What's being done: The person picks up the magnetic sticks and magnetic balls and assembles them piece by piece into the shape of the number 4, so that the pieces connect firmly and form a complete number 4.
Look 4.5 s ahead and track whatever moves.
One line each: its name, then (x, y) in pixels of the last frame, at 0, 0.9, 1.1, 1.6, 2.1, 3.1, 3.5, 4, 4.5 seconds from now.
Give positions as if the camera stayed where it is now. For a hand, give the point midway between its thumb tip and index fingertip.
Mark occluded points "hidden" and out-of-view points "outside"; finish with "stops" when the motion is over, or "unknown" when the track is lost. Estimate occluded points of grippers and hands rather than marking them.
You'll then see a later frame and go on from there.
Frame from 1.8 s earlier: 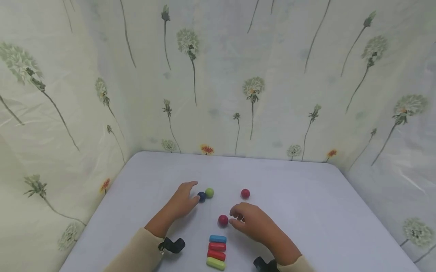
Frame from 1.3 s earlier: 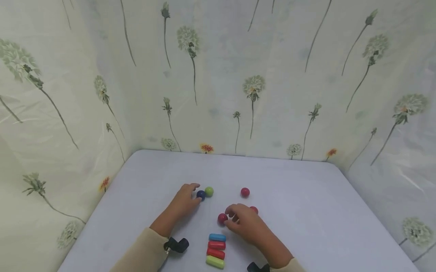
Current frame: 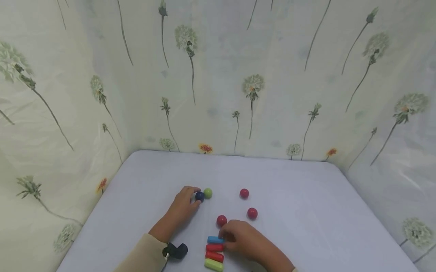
dark blue magnetic ball: (200, 196) (199, 200) (199, 201) (197, 213) (203, 225) (204, 226) (201, 224) (194, 220) (196, 215)
light blue magnetic stick: (215, 240) (216, 240) (217, 238) (220, 232) (218, 233) (217, 229) (214, 228) (206, 223) (208, 215)
left hand: (209, 193) (209, 197) (208, 197) (208, 211) (212, 223) (213, 224) (210, 222) (203, 217) (206, 212)
right hand: (228, 239) (227, 237) (228, 236) (231, 230) (230, 230) (229, 227) (233, 219) (225, 213) (234, 211)

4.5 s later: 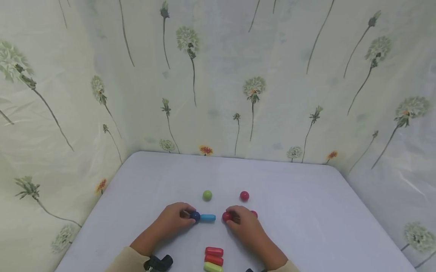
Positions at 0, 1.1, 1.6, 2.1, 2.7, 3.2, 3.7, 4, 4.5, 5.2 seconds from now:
red magnetic stick: (214, 252) (214, 252) (214, 252) (214, 252) (215, 252) (210, 250) (197, 241) (191, 234) (187, 218) (187, 215)
left hand: (205, 214) (212, 211) (210, 211) (215, 233) (221, 245) (217, 244) (205, 236) (198, 229) (194, 216) (195, 205)

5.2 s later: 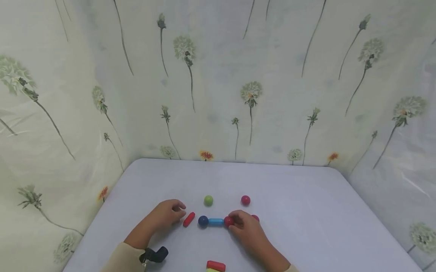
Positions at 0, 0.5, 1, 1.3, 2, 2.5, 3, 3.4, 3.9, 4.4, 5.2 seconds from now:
red magnetic stick: (189, 220) (189, 219) (191, 214) (196, 210) (202, 210) stops
left hand: (196, 209) (202, 211) (203, 207) (207, 203) (211, 204) (211, 204) (210, 208) (210, 213) stops
right hand: (236, 219) (235, 218) (235, 218) (235, 218) (235, 218) (234, 219) (234, 221) (233, 220) (226, 201) (214, 196) (215, 197)

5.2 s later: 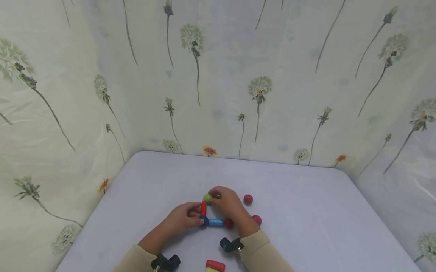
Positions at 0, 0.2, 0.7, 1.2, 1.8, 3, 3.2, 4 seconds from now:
red magnetic stick: (216, 265) (216, 265) (216, 265) (216, 265) (216, 265) (215, 264) (214, 265) (223, 259)
right hand: (218, 195) (216, 195) (219, 191) (219, 206) (216, 247) (223, 263) (219, 266) (227, 255)

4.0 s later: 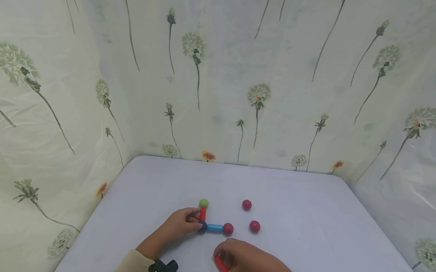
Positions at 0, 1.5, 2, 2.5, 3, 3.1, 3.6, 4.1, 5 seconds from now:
red magnetic stick: (221, 264) (232, 211) (229, 214) stops
red magnetic ball: (247, 205) (247, 205) (247, 205) (247, 205) (247, 205) (247, 205) (247, 205) (247, 204) (239, 198)
right hand: (226, 261) (238, 207) (235, 211) (239, 205) (256, 200) (259, 199) (253, 199) (252, 200) (245, 195)

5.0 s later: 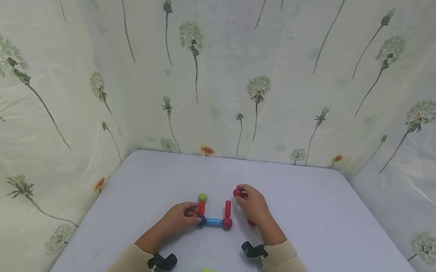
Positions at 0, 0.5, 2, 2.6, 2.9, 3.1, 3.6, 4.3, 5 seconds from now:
red magnetic ball: (238, 193) (229, 193) (229, 202) stops
yellow-green magnetic stick: (207, 270) (207, 270) hidden hidden hidden hidden hidden hidden (225, 246)
right hand: (244, 190) (236, 190) (237, 193) (221, 245) (214, 262) (213, 265) outside (222, 267) (233, 245)

